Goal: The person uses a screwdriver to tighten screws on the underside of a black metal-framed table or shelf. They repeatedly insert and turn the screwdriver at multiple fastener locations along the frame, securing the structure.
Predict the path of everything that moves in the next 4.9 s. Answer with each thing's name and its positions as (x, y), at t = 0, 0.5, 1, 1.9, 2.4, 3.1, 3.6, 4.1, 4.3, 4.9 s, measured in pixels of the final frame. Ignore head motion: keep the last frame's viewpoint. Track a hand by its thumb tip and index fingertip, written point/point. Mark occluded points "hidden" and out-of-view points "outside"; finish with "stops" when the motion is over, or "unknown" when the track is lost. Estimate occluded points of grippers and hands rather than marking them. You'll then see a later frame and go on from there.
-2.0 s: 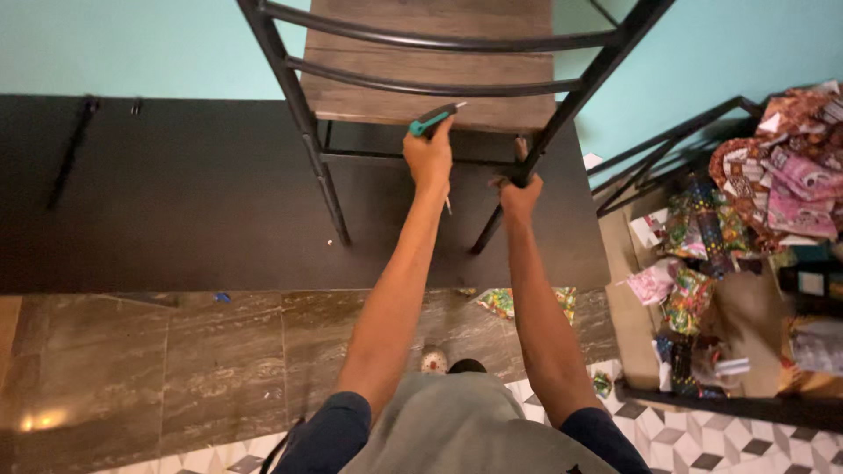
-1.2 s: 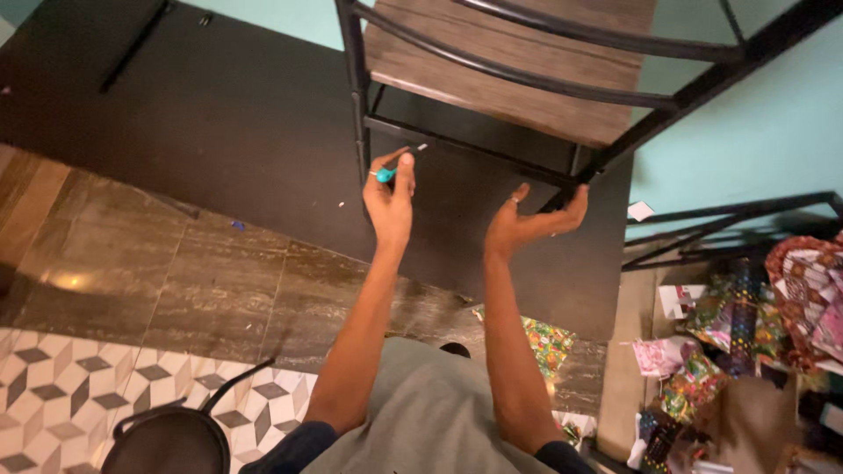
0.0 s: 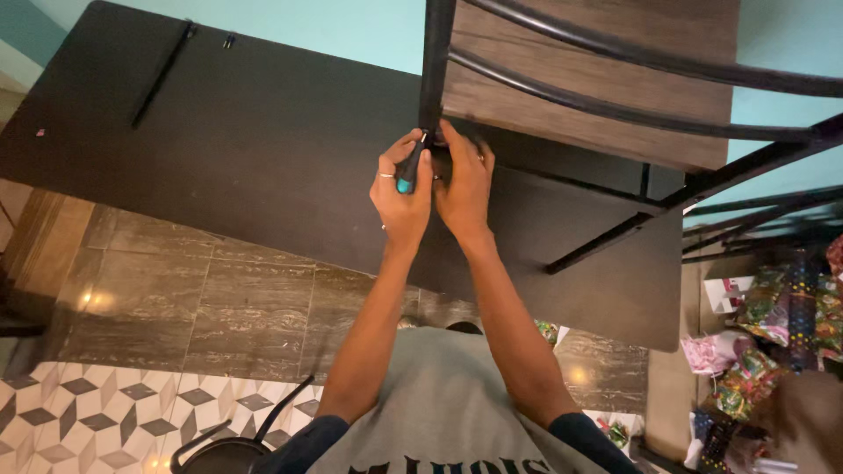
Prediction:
teal and black T-handle screwdriver: (410, 169) (410, 164) (399, 161) (392, 139) (383, 143) (408, 139) (424, 139) (421, 138) (423, 140) (415, 154)
black metal chair with wooden seat: (580, 103) (575, 99) (557, 106) (563, 123) (542, 138) (574, 154) (585, 149) stops
left hand: (424, 154)/(413, 147) (424, 152)/(411, 147) (412, 144)/(401, 138) (408, 127)/(400, 123) (399, 129)/(392, 120) (422, 127)/(416, 114) (433, 133)/(424, 120) (431, 133)/(420, 130) (433, 131)/(422, 126) (430, 126)/(419, 129)
right hand: (442, 172)/(444, 124) (446, 174)/(442, 131) (445, 163)/(465, 149) (441, 154)/(465, 147) (437, 155)/(457, 144) (450, 134)/(454, 119) (460, 141)/(459, 111) (461, 145)/(463, 113) (452, 144)/(461, 119) (451, 145)/(447, 129)

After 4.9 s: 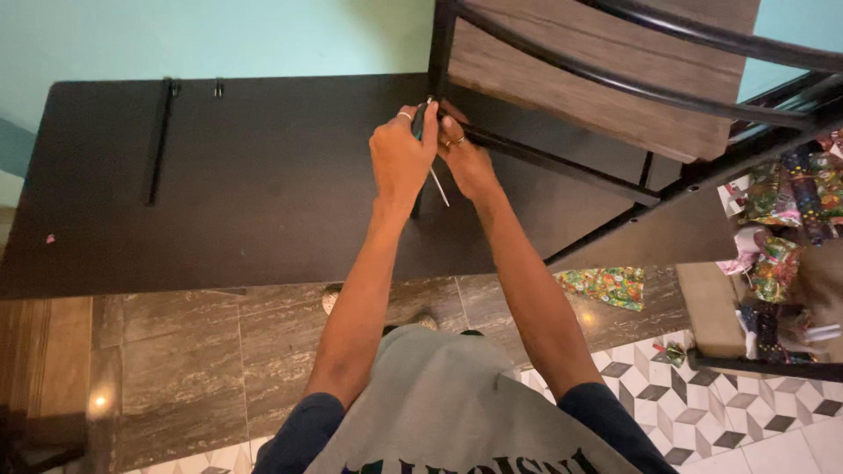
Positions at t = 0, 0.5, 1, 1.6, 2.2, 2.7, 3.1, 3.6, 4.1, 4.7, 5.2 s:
teal and black T-handle screwdriver: (423, 138) (387, 161) (395, 204) (383, 190) (385, 185) (386, 183) (385, 186) (392, 180) (391, 185) (395, 154) (409, 136)
left hand: (433, 105)/(419, 111) (400, 151)/(393, 144) (404, 200)/(384, 224) (388, 190)/(377, 219) (394, 186)/(384, 209) (402, 186)/(379, 170) (389, 213)/(391, 199) (323, 168)/(362, 217) (340, 198)/(359, 192) (401, 157)/(393, 139) (423, 130)/(409, 119)
right hand: (449, 122)/(438, 107) (450, 122)/(449, 115) (465, 124)/(445, 130) (424, 124)/(417, 110) (426, 121)/(416, 107) (426, 125)/(412, 112) (427, 127)/(412, 116) (431, 126)/(417, 116) (431, 129)/(419, 119) (425, 154)/(426, 149) (448, 128)/(448, 110)

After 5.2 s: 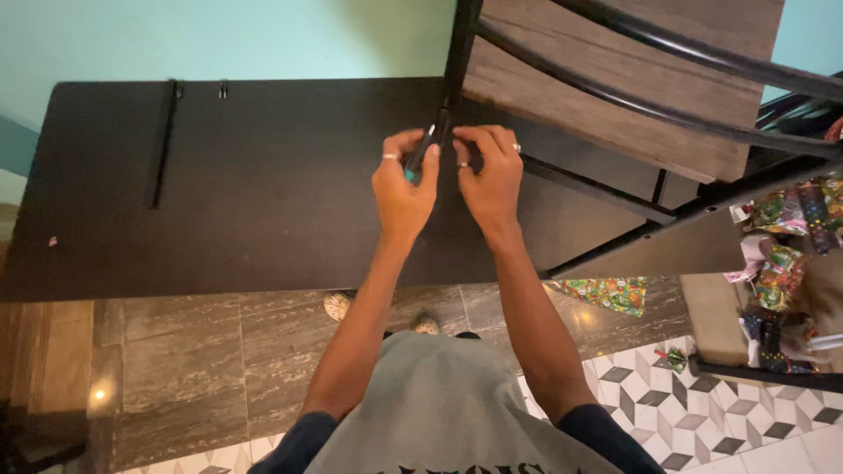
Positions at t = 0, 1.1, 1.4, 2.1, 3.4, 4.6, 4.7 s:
teal and black T-handle screwdriver: (419, 154) (439, 137) (452, 160) (422, 160) (428, 143) (449, 175) (451, 175)
left hand: (433, 148)/(418, 136) (449, 124)/(437, 121) (430, 115)/(449, 117) (443, 146)/(426, 127) (446, 132)/(431, 117) (418, 127)/(442, 126) (417, 128)/(442, 126)

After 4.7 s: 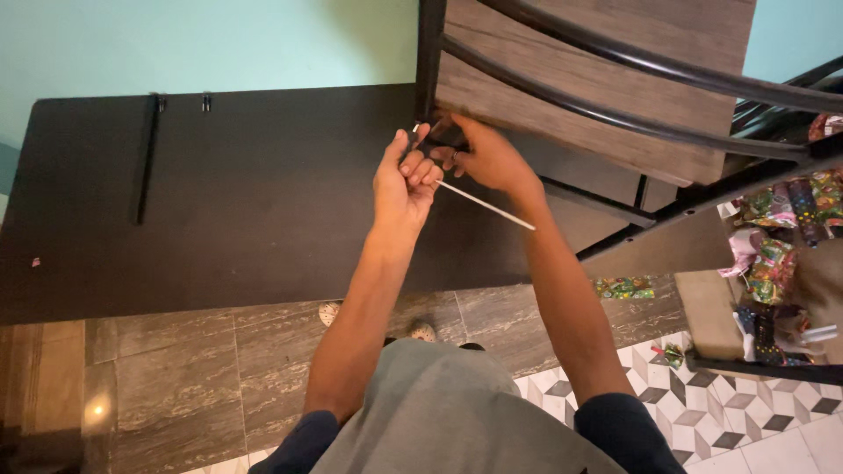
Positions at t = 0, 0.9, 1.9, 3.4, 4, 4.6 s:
teal and black T-handle screwdriver: (433, 179) (427, 189) (402, 154) (411, 145) (424, 173) (427, 159)
left hand: (399, 132)/(423, 130) (401, 146)/(424, 143) (425, 145)/(418, 118) (423, 129)/(415, 125) (390, 128)/(411, 133) (397, 129)/(418, 124)
right hand: (445, 156)/(438, 130) (433, 144)/(444, 113) (428, 147)/(443, 114) (435, 150)/(437, 117) (444, 153)/(425, 124) (433, 143)/(440, 131)

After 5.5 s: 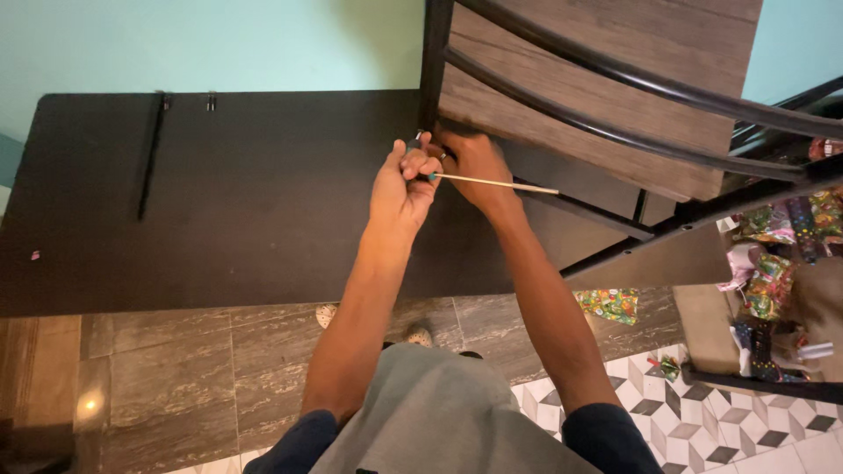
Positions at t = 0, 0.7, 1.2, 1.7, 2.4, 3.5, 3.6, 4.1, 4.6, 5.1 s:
teal and black T-handle screwdriver: (429, 174) (430, 174) (414, 181) (401, 154) (383, 152) (431, 181) (433, 181) (437, 161) (429, 163) (423, 167)
left hand: (396, 140)/(422, 138) (400, 139)/(425, 135) (388, 144)/(410, 141) (428, 143)/(420, 123) (428, 135)/(416, 132) (411, 129)/(422, 137) (407, 131)/(421, 139) (405, 135)/(421, 130) (400, 134)/(417, 128) (399, 139)/(414, 131)
right hand: (436, 153)/(439, 143) (436, 153)/(436, 137) (427, 139)/(442, 123) (431, 140)/(441, 114) (437, 143)/(435, 113) (445, 155)/(436, 133) (443, 153)/(431, 143) (449, 164)/(435, 142) (425, 154)/(441, 125) (430, 155)/(439, 123)

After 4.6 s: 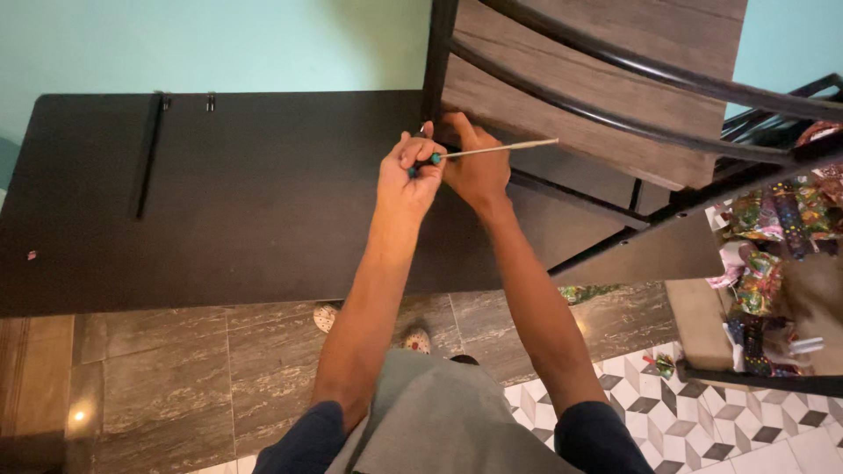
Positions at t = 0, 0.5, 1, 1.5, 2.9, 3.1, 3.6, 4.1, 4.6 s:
teal and black T-handle screwdriver: (435, 159) (430, 163) (435, 159) (433, 183) (403, 149) (403, 147) (388, 142) (419, 144) (436, 176)
left hand: (407, 130)/(423, 125) (407, 135)/(422, 127) (411, 136)/(431, 136) (408, 150)/(420, 134) (429, 149)/(428, 122) (429, 147)/(426, 122) (433, 140)/(424, 119) (425, 135)/(425, 137) (401, 140)/(411, 164)
right hand: (432, 150)/(448, 121) (437, 150)/(447, 118) (438, 148)/(453, 89) (428, 145)/(450, 89) (434, 141)/(455, 83) (435, 142)/(454, 86) (437, 144)/(452, 86) (442, 148)/(453, 93) (457, 168)/(443, 102)

